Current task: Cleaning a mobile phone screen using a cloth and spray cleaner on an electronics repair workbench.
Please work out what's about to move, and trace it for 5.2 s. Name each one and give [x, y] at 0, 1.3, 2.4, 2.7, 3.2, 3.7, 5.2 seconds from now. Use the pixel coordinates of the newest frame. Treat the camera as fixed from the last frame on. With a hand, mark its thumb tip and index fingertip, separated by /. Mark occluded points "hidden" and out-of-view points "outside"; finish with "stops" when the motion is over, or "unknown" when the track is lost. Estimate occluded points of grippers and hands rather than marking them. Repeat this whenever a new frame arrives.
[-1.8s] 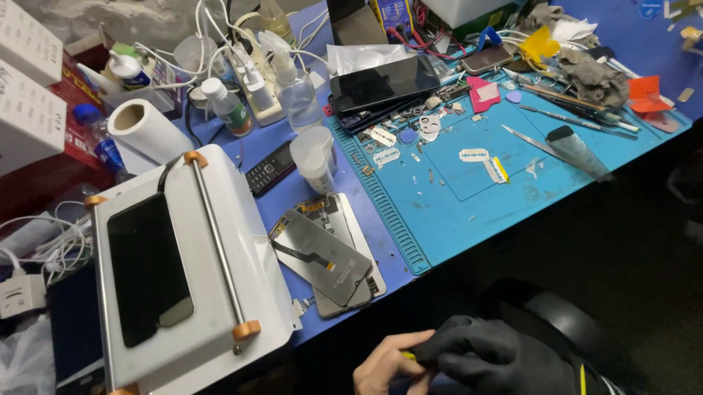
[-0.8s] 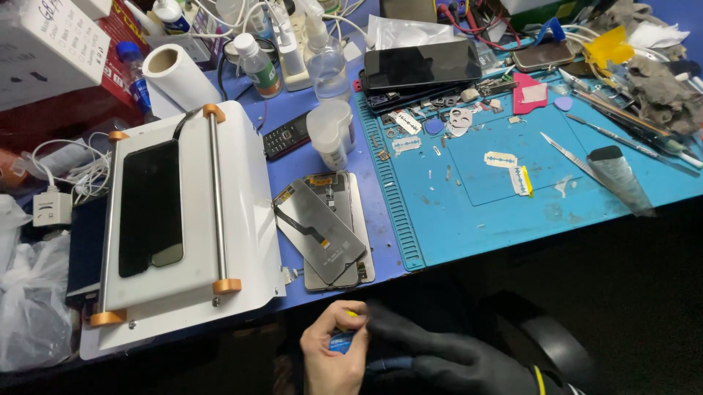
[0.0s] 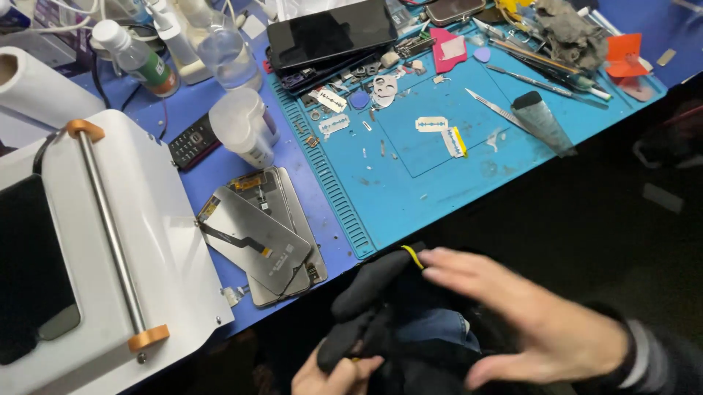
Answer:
yellow and blue wire spool: hidden hidden outside [313, 388] [332, 363] hidden [275, 359]
black glove with yellow cuff: [373, 307] hidden hidden hidden hidden outside outside
left hand: [370, 371]/[363, 359] outside outside [328, 378]/[314, 381] [342, 366]/[346, 334] [353, 357]/[343, 350] [290, 342]/[272, 325]
right hand: [466, 375]/[428, 272] outside [346, 382]/[328, 354] [358, 332]/[350, 330] [350, 360]/[332, 340] [400, 340]/[390, 315] [392, 370]/[399, 365]

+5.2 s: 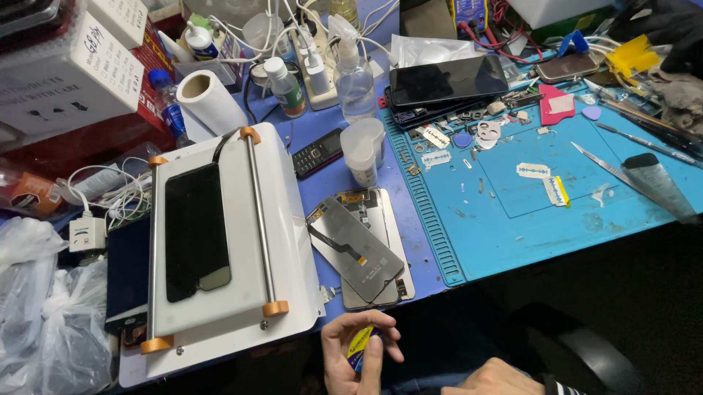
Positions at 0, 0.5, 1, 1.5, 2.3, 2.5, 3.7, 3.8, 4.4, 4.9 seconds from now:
yellow and blue wire spool: [361, 347] [381, 354] [402, 362] [398, 368] [391, 378] [385, 379] [336, 386] [338, 390] [385, 376] [401, 360]
left hand: [377, 335]/[364, 315] [442, 367]/[438, 350] [412, 361]/[400, 339] [448, 371]/[433, 350] [403, 371]/[395, 355] [413, 371]/[399, 356] [326, 374]/[326, 341] [339, 379]/[318, 353] [383, 371]/[383, 348] [403, 370]/[401, 331]
right hand: outside outside/[420, 319] [438, 374]/[442, 376] outside/[403, 320] outside/[451, 391] [454, 373]/[449, 357] outside [483, 385]/[482, 388] [516, 276]/[494, 290] [481, 338]/[464, 342]

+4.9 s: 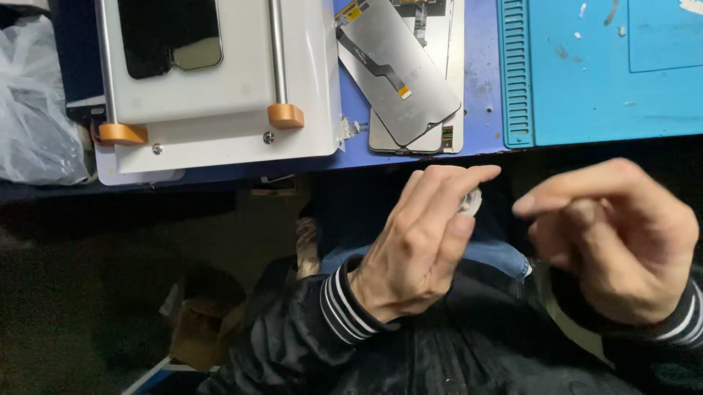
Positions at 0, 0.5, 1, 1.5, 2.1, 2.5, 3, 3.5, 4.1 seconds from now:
yellow and blue wire spool: [470, 203] [433, 209] [457, 224] [432, 220] [440, 75] outside outside outside outside
left hand: [471, 214]/[481, 168] [426, 201]/[435, 183] [462, 238]/[477, 164] [460, 259]/[456, 176] [478, 224]/[466, 213] [482, 190]/[502, 171] [458, 199]/[448, 174] [379, 212]/[381, 226] [126, 156]/[74, 122]
right hand: [590, 198]/[557, 199] [472, 317]/[441, 290] [498, 185]/[484, 204] [477, 254]/[473, 235] [473, 204]/[457, 205] [483, 191]/[476, 184] outside outside outside

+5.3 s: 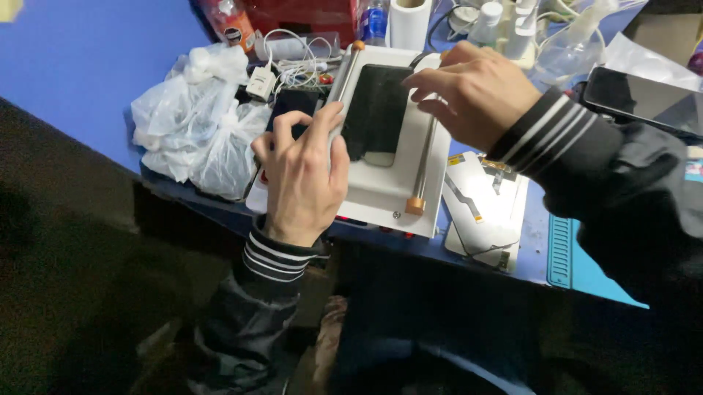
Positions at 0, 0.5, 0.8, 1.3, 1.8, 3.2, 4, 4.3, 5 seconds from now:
black phone screen with orange flex cable: [376, 114] [376, 114] [376, 114] [376, 114] [376, 114] [376, 114] [377, 110] [385, 100] [626, 307]
left hand: [345, 143]/[341, 107] [345, 139]/[337, 83] [308, 198]/[306, 181] [406, 259]/[392, 220] [363, 217]/[375, 196] [351, 144]/[345, 100] [362, 153]/[353, 151] [358, 152]/[351, 130] [637, 321]/[629, 316]
right hand: [421, 105]/[412, 89] [418, 65]/[411, 53] [462, 110]/[455, 89] [527, 155]/[520, 135] [469, 185]/[468, 172] [412, 48]/[406, 37] [373, 54]/[400, 47] [391, 36]/[410, 36] outside

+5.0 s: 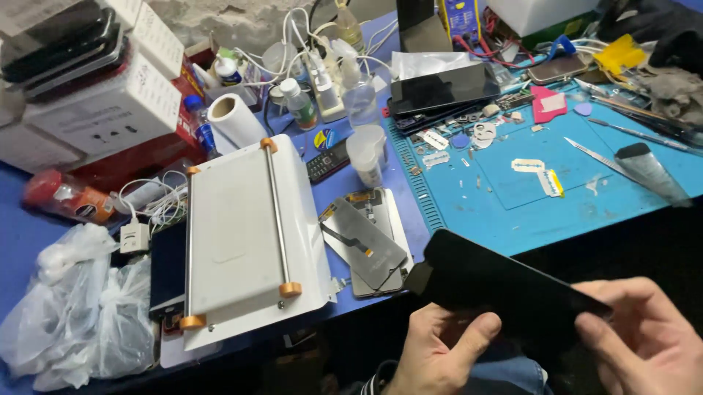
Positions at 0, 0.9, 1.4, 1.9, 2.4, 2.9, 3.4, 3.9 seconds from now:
black phone screen with orange flex cable: [505, 290] [546, 293] [585, 181] [597, 161] [559, 170] [512, 202] [500, 189] [508, 218]
white razor blade: [527, 166] [527, 166] [527, 166] [527, 166] [527, 166] [527, 166] [529, 180] [529, 189]
razor blade with yellow edge: [550, 183] [550, 183] [550, 183] [550, 183] [550, 183] [550, 183] [539, 180] [540, 194]
left hand: [489, 322]/[490, 313] [531, 292]/[528, 284] [540, 197]/[546, 171] [567, 168]/[543, 134] [557, 147]/[548, 132] [490, 207]/[479, 201] [466, 186]/[451, 187] [541, 201]/[530, 188]
right hand: [585, 310]/[592, 290] [573, 323]/[574, 299] [614, 179]/[613, 156] [589, 184]/[596, 131] [568, 166]/[569, 148] [567, 210]/[548, 175] [540, 187]/[528, 161] [537, 195]/[534, 176]

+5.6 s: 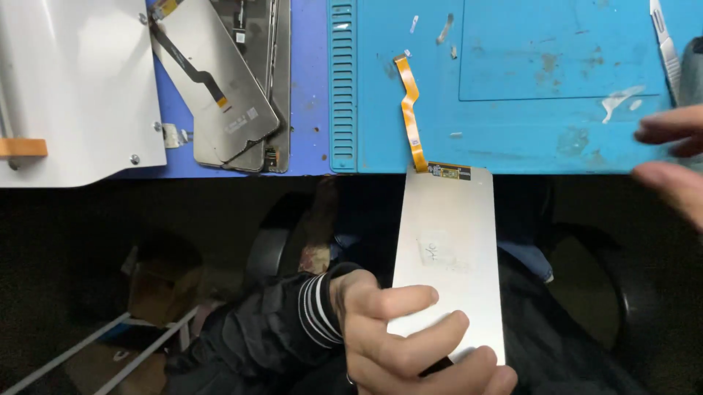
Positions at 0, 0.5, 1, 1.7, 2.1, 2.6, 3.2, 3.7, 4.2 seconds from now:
black phone screen with orange flex cable: [448, 269] [464, 292] [498, 269] [520, 127] [593, 107] [604, 133] [590, 123] [600, 134] [597, 130]
left hand: [492, 370]/[514, 381] [500, 362]/[535, 378] [539, 340]/[601, 377] [616, 107]/[692, 52] [600, 72]/outside [610, 83]/outside [644, 35]/outside [674, 36]/[663, 18] [671, 42]/[680, 16]
right hand: [646, 171]/[650, 132] [451, 173]/[430, 140] [496, 178]/[466, 103] [502, 169]/[488, 138] [559, 140]/[562, 100] [669, 79]/[655, 60] outside outside [685, 51]/[689, 31]

